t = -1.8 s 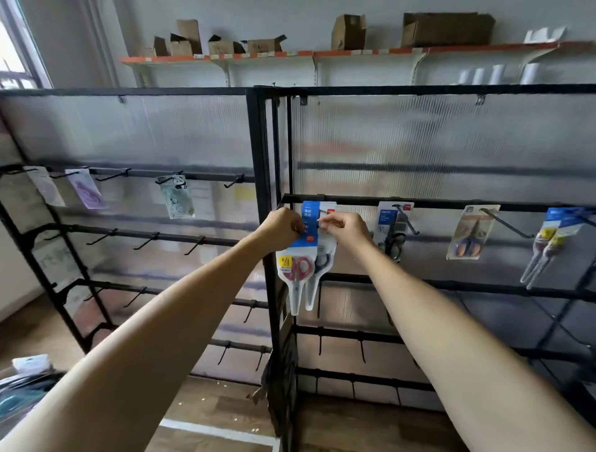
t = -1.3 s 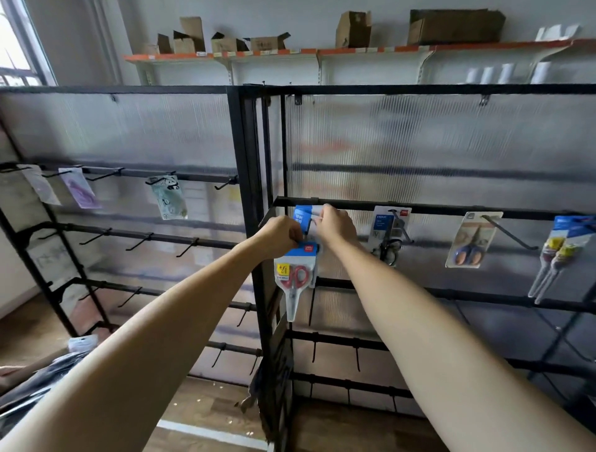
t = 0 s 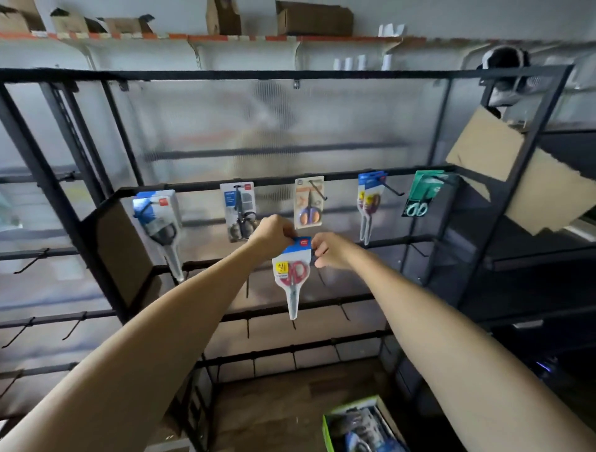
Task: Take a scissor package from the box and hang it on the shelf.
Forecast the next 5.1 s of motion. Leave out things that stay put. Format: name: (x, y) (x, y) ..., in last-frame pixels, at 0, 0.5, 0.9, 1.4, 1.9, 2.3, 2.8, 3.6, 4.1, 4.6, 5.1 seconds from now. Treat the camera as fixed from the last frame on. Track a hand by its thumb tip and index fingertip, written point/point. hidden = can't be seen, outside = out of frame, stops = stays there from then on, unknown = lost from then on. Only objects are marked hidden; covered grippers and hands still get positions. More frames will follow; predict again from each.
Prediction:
red scissors pack with blue card: (292, 272) (367, 251) (403, 237) (404, 226) (389, 222) (376, 212) (370, 203) stops
left hand: (292, 241)/(295, 241) (353, 221)/(350, 212) (385, 200)/(377, 209) (373, 201)/(371, 212) (375, 192)/(374, 201) (379, 190)/(372, 196) (374, 221)/(369, 226) unknown
right hand: (315, 265)/(310, 254) (378, 230)/(372, 230) (412, 220)/(409, 213) (408, 203)/(409, 199) (392, 198)/(390, 196) (382, 187)/(379, 187) (378, 212)/(387, 221) (419, 424)/(428, 427) outside outside outside

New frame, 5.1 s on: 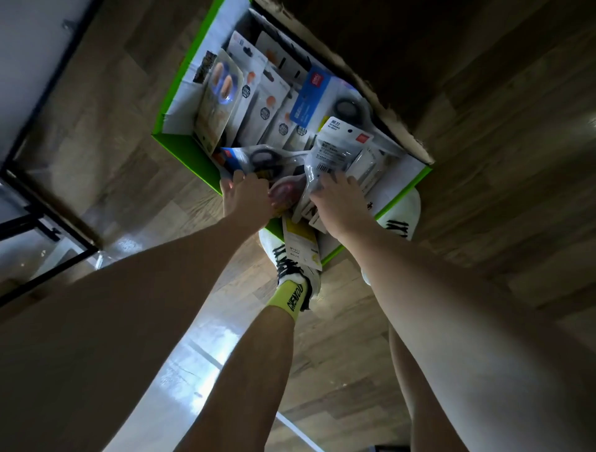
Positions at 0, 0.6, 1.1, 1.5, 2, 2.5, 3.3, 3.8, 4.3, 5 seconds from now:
black scissors pack with white card: (361, 175) (303, 203) (230, 345) hidden hidden hidden hidden hidden hidden hidden
pink scissors pack with blue card: (282, 193) (271, 227) outside hidden hidden hidden hidden hidden hidden hidden
left hand: (266, 194)/(262, 193) (256, 214)/(260, 209) unknown
right hand: (328, 201)/(317, 191) (314, 219)/(308, 215) unknown

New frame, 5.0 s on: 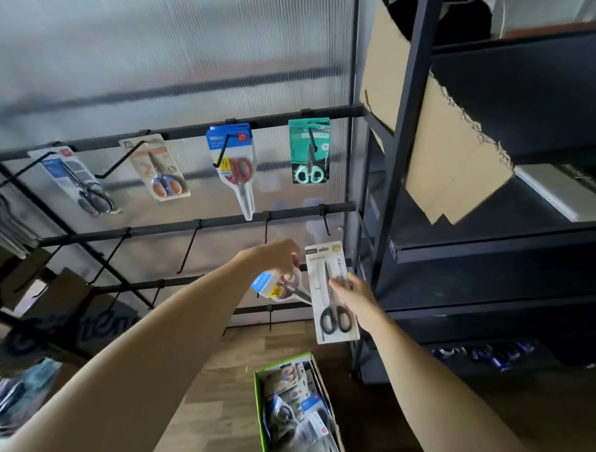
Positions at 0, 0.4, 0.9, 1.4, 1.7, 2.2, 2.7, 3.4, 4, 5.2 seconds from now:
black scissors pack with white card: (331, 293) (337, 280) (335, 270) (328, 248) (323, 235) stops
pink scissors pack with blue card: (281, 286) (286, 279) (290, 269) (290, 251) (289, 254) (275, 274) (281, 285) (252, 328) (266, 303) (271, 295)
left hand: (287, 277)/(297, 268) (291, 270)/(300, 261) (294, 259)/(302, 251) (297, 238)/(302, 232) (296, 243)/(300, 238) (274, 264)/(284, 256) (232, 268)/(229, 264) (203, 298)/(210, 294) (220, 283)/(226, 282) (235, 266)/(239, 263)
right hand: (328, 282)/(330, 277) (337, 263)/(341, 270) (335, 253)/(336, 264) (328, 240)/(334, 245) (330, 248)/(335, 243) (282, 291)/(285, 280) (277, 299)/(281, 294) (247, 309)/(250, 311) (263, 284)/(265, 286) (265, 267)/(267, 282)

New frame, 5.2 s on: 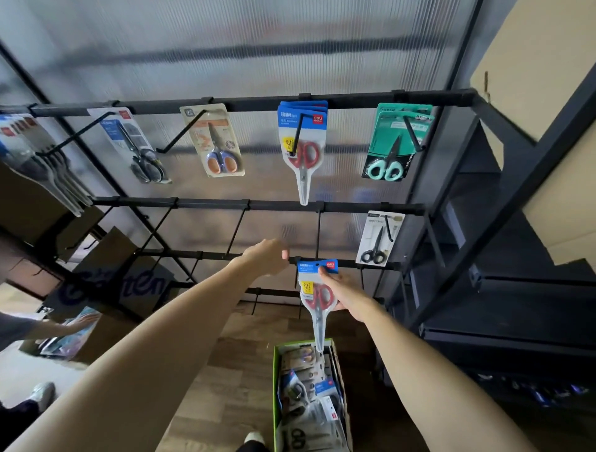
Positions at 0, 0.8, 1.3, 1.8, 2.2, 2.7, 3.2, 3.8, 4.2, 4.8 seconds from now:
pink scissors pack with blue card: (319, 297) (320, 284) (321, 244) (317, 227) stops
grey scissors pack with blue-white card: (317, 411) (317, 411) (317, 411) (317, 411) (317, 411) (317, 411) (317, 411) (317, 411) (321, 413) (299, 408)
left hand: (283, 260)/(287, 256) (284, 251)/(289, 248) (287, 233)/(293, 230) (291, 241)/(298, 236) (287, 301)/(289, 299) (279, 414)/(278, 410) (290, 425)/(288, 417) (303, 422)/(302, 415) (317, 422)/(306, 406) (294, 411)/(294, 408)
right hand: (316, 268)/(315, 281) (322, 256)/(317, 270) (323, 224)/(324, 238) (324, 234)/(334, 246) (324, 308)/(329, 321) (314, 415)/(321, 414) (318, 433)/(323, 423) (328, 411)/(329, 402) (331, 394)/(330, 377) (315, 392)/(318, 389)

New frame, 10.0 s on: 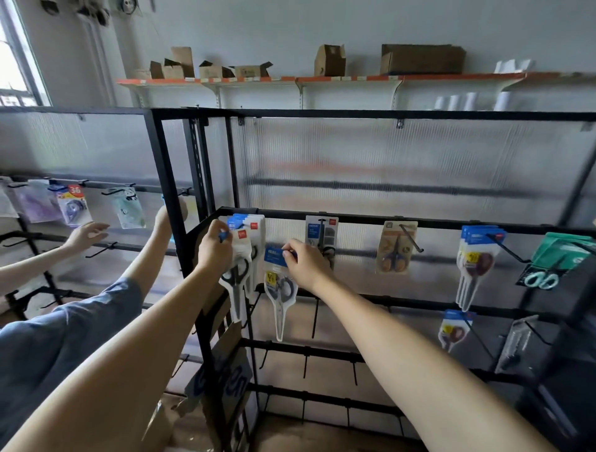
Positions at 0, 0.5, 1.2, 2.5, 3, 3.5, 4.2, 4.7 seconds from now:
grey scissors pack with blue-white card: (236, 269) (228, 266) (241, 255) stops
grey scissors pack with blue card and yellow sticker: (280, 287) (273, 285) (274, 287) (388, 378) (433, 391) (406, 374) (397, 366) (397, 363)
left hand: (228, 234)/(229, 231) (228, 234)/(229, 231) (237, 228)/(239, 227) (349, 307)/(345, 308) (388, 357)/(389, 358) (378, 342)/(378, 342) (374, 332)/(375, 333) (381, 331)/(383, 332)
right hand: (285, 250)/(284, 255) (278, 249)/(276, 253) (280, 251)/(277, 257) (394, 346)/(391, 351) (433, 364)/(431, 367) (409, 350)/(407, 353) stops

